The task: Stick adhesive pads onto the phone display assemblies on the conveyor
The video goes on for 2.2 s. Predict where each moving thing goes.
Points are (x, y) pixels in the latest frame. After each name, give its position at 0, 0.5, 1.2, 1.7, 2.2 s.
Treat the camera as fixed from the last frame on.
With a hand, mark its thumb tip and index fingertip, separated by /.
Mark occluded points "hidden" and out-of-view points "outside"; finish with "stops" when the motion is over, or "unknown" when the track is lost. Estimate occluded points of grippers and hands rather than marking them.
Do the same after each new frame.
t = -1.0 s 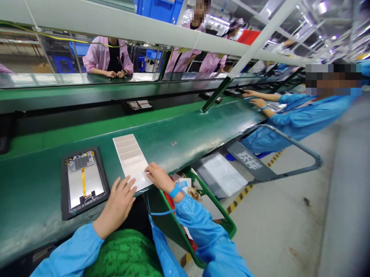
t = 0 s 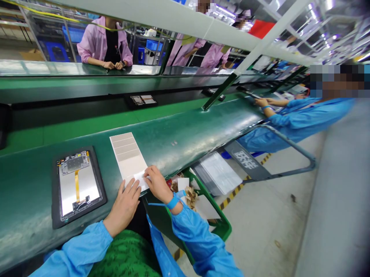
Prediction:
thin translucent adhesive pad: (134, 171) (136, 173) (81, 171) (79, 169) (80, 167)
left hand: (137, 199)/(143, 188) (137, 199)/(143, 188) (70, 202)/(83, 189) (62, 188)/(73, 174) (66, 183)/(75, 171)
right hand: (147, 178)/(144, 177) (146, 179)/(144, 179) (76, 165)/(81, 160) (73, 166)/(75, 162) (74, 166)/(75, 162)

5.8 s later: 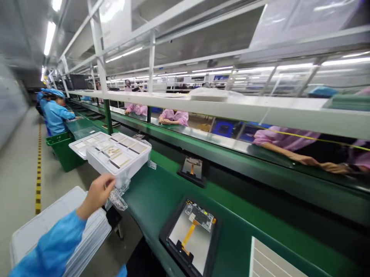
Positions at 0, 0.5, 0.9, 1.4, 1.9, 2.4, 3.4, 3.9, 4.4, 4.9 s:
flat silver battery with black edge: hidden (121, 160) (139, 180) outside (210, 272) (200, 270) outside outside outside outside
tan adhesive backing strip: hidden hidden (150, 182) outside outside outside outside outside outside hidden
tan adhesive backing strip: hidden hidden (129, 172) (193, 272) (192, 260) (184, 256) outside (200, 275) outside (218, 275)
left hand: (116, 182)/(117, 184) (127, 151)/(124, 149) (138, 175)/(138, 172) outside (208, 272)/(206, 256) (200, 260)/(201, 249) outside/(222, 275) outside/(223, 274) outside outside

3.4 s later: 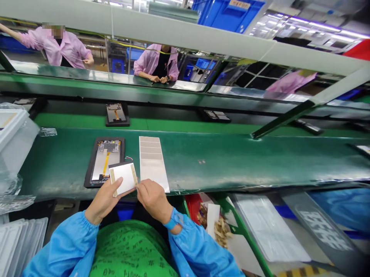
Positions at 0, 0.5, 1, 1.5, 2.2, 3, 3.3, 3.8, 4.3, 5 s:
flat silver battery with black edge: (124, 178) (124, 178) (127, 180) (130, 169) (139, 183) (82, 172) (82, 167) (105, 159) stops
tan adhesive backing strip: (135, 175) (135, 174) (169, 159) hidden hidden hidden hidden hidden hidden hidden
tan adhesive backing strip: (113, 182) (113, 179) (116, 182) (122, 169) hidden hidden hidden hidden hidden hidden
left hand: (123, 177)/(125, 166) (123, 176)/(126, 166) (125, 179)/(129, 169) (127, 165)/(134, 167) (132, 174)/(145, 171) (76, 171)/(75, 163) (79, 164)/(80, 157) (104, 160)/(101, 152) stops
right hand: (140, 187)/(138, 191) (140, 189)/(137, 189) (169, 168)/(166, 168) (129, 189)/(124, 185) (213, 211)/(213, 217) (108, 158)/(107, 158) (110, 157)/(112, 157) (124, 148)/(122, 145) (119, 173)/(114, 164) (119, 171)/(114, 164)

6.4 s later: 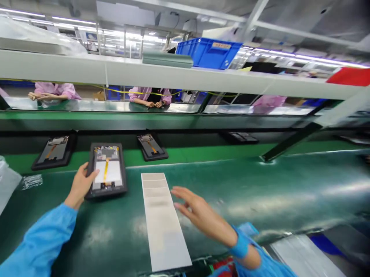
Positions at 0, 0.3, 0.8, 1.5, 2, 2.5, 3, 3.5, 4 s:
display assembly with yellow flex cable on black tray: (107, 170) (113, 147) (119, 150) stops
display assembly with yellow flex cable on black tray: (151, 146) (151, 146) (152, 149) (109, 230) (107, 231) stops
flat silver battery with black edge: (107, 172) (115, 146) (119, 152) stops
thin translucent adhesive pad: hidden hidden hidden (157, 214) (157, 214) (157, 214) (156, 225) (118, 221) (106, 213)
left hand: (99, 171)/(91, 164) (109, 143)/(102, 140) (148, 149)/(144, 145) (97, 250)/(95, 228) (143, 266)/(156, 254) (144, 268)/(155, 252) (146, 270)/(154, 251) (118, 265)/(132, 250) (92, 234)/(106, 217)
right hand: (175, 204)/(169, 193) (173, 161)/(172, 156) (164, 156)/(165, 157) outside (159, 244)/(155, 236) (160, 245)/(156, 236) (158, 245)/(154, 242) (120, 214)/(121, 215) (109, 206)/(108, 209)

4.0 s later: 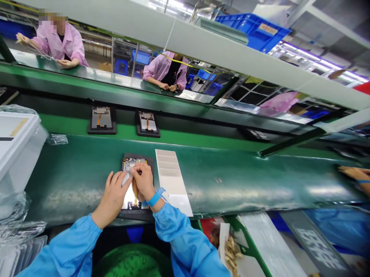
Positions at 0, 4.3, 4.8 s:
flat silver battery with black edge: hidden (99, 228) outside
tan adhesive backing strip: hidden (116, 238) outside
tan adhesive backing strip: hidden (91, 205) outside
left hand: (121, 188)/(132, 178) (108, 226)/(95, 226) outside/(273, 276)
right hand: (133, 170)/(133, 172) (167, 246)/(167, 206) outside

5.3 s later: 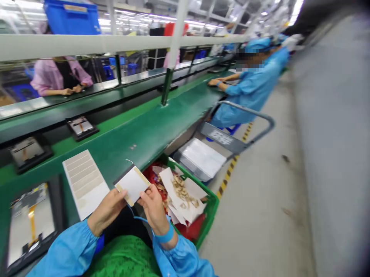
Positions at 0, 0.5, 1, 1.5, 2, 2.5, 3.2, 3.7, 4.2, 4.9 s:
flat silver battery with black edge: (132, 185) (41, 224) (43, 225) (38, 216) (67, 214) (61, 208) outside (1, 245) (29, 220) (27, 219)
tan adhesive backing strip: (142, 176) (54, 206) hidden hidden hidden hidden hidden hidden hidden hidden
tan adhesive backing strip: (123, 194) (29, 241) (24, 243) (29, 230) (113, 170) hidden hidden hidden hidden hidden
left hand: (129, 191)/(135, 181) (32, 223)/(40, 210) (31, 223)/(45, 211) (29, 217)/(41, 209) (42, 215)/(66, 201) (46, 226)/(64, 203) outside outside (15, 222)/(19, 216) (17, 223)/(17, 219)
right hand: (141, 190)/(142, 185) (70, 215)/(61, 218) (84, 180)/(82, 182) (41, 239)/(44, 241) (117, 175)/(119, 175) (55, 232)/(60, 201) (28, 212)/(33, 210) (31, 207)/(35, 206) (42, 190)/(41, 191) (48, 220)/(38, 216)

